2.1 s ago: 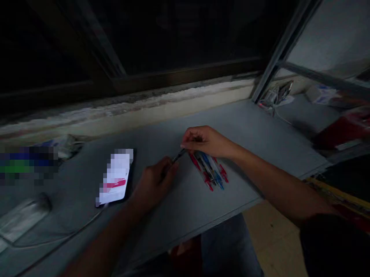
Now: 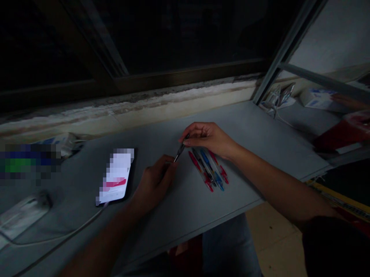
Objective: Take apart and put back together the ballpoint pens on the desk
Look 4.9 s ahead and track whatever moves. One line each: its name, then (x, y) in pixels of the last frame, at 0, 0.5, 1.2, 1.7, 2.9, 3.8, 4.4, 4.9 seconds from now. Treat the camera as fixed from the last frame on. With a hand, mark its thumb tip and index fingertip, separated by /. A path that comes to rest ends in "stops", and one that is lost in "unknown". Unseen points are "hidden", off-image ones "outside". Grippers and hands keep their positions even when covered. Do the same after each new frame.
black ballpoint pen: (176, 158) (180, 157) (179, 157) (181, 162) (188, 169) (188, 169) (190, 170) (188, 167)
left hand: (177, 164)/(177, 169) (177, 165)/(175, 170) (178, 164)/(177, 169) (181, 171)/(180, 161) (193, 195)/(199, 192) (196, 198)/(200, 188) (198, 199)/(203, 189) (194, 193)/(201, 188)
right hand: (182, 146)/(182, 138) (179, 145)/(192, 148) (186, 148)/(186, 144) (182, 143)/(200, 151) (174, 153)/(194, 157) (176, 157)/(195, 160) (177, 160)/(192, 163) (176, 157)/(177, 142)

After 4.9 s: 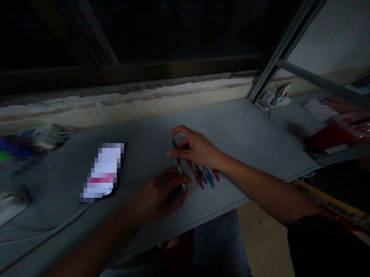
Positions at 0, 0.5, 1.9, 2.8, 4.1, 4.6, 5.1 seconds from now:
black ballpoint pen: (179, 165) (179, 166) (180, 162) (180, 162) (178, 167) (160, 165) (181, 178)
red ballpoint pen: (215, 172) (215, 172) (215, 172) (215, 172) (215, 172) (215, 172) (202, 163)
left hand: (185, 191)/(192, 185) (188, 193)/(192, 185) (184, 189)/(190, 181) (185, 187)/(190, 182) (178, 164)/(178, 168) (159, 142)/(164, 152) (173, 152)/(168, 153)
right hand: (167, 154)/(169, 138) (167, 156)/(167, 143) (168, 152)/(170, 138) (168, 148)/(168, 135) (179, 140)/(180, 142) (200, 147)/(199, 139) (192, 144)/(191, 141)

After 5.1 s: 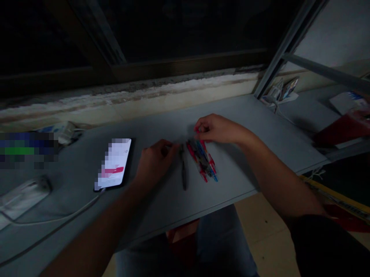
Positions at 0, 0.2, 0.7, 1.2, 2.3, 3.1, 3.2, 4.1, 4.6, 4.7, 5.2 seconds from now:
red ballpoint pen: (206, 152) (200, 154) (205, 149) (207, 154) (199, 165) (190, 165) (191, 163) (185, 137) (171, 138) (171, 140) (173, 140)
red ballpoint pen: (197, 162) (197, 162) (197, 162) (197, 162) (188, 167) (185, 174) (186, 176) (184, 167) stops
black ballpoint pen: (201, 159) (201, 159) (201, 159) (201, 159) (193, 164) hidden hidden (188, 165) stops
left hand: (178, 146)/(173, 148) (186, 155)/(180, 152) (186, 162)/(181, 150) (183, 167)/(179, 151) (178, 160)/(185, 161) (184, 164)/(190, 164) (186, 165)/(190, 164) (176, 157)/(179, 144) (166, 148)/(169, 151) stops
right hand: (196, 138)/(195, 136) (190, 138)/(192, 138) (199, 135)/(196, 136) (200, 138)/(197, 140) (188, 148)/(187, 151) (180, 151)/(184, 151) (178, 149)/(186, 149) (178, 124)/(195, 139) (180, 132)/(188, 138) (181, 134)/(188, 135) (184, 129)/(191, 130)

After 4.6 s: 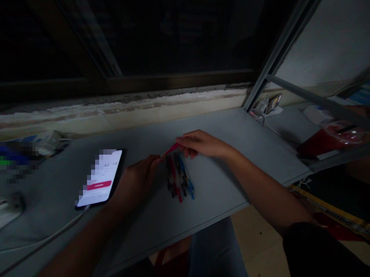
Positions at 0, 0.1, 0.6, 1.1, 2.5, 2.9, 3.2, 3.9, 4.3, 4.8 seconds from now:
red ballpoint pen: (164, 155) (164, 156) (166, 156) (171, 150) (168, 157) (170, 158) (171, 159) (179, 166) stops
left hand: (158, 161)/(162, 163) (159, 161)/(163, 163) (160, 162)/(165, 162) (166, 165)/(168, 165) (166, 164)/(170, 164) (164, 167)/(167, 160) (170, 171)/(172, 174) (183, 198)/(189, 184) (184, 196)/(187, 187) (186, 197)/(186, 189)
right hand: (173, 145)/(181, 151) (174, 147)/(181, 148) (177, 142)/(184, 143) (184, 131)/(185, 124) (177, 147)/(186, 152) (174, 136)/(190, 150) (171, 147)/(185, 156) (169, 145)/(185, 157) (168, 151)/(183, 161) (163, 155)/(182, 155)

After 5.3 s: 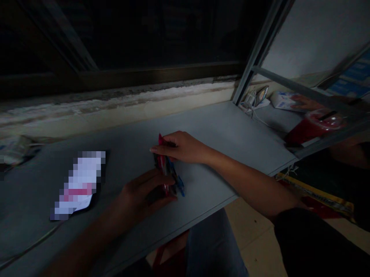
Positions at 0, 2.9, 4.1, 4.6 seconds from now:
red ballpoint pen: (164, 165) (197, 168) stops
blue ballpoint pen: (177, 178) (177, 178) (171, 163) (162, 151)
left hand: (172, 194)/(174, 185) (155, 182)/(153, 173) (160, 169)/(160, 173) (157, 168)/(154, 160)
right hand: (149, 152)/(167, 157) (168, 168)/(166, 159) (162, 158)/(165, 144) (149, 142)/(170, 152)

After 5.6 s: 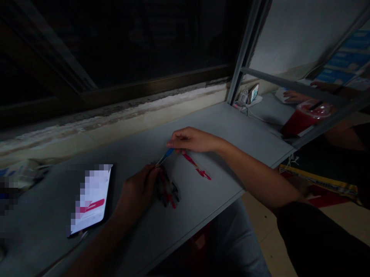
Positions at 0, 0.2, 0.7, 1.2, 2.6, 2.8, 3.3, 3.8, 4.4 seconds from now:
blue ballpoint pen: (161, 161) (163, 159) (163, 154) (157, 161) (163, 163) (169, 174) stops
left hand: (158, 170)/(161, 171) (160, 169)/(161, 172) (160, 170)/(161, 172) (157, 169)/(158, 173) (170, 184)/(169, 166) (180, 198)/(180, 187) (184, 200)/(182, 191) stops
right hand: (171, 155)/(172, 148) (173, 154)/(171, 145) (170, 133)/(171, 126) (163, 147)/(172, 148) (160, 142)/(177, 148) (155, 150)/(175, 153) (154, 161)/(175, 162) (156, 166)/(176, 167) (153, 164)/(174, 168)

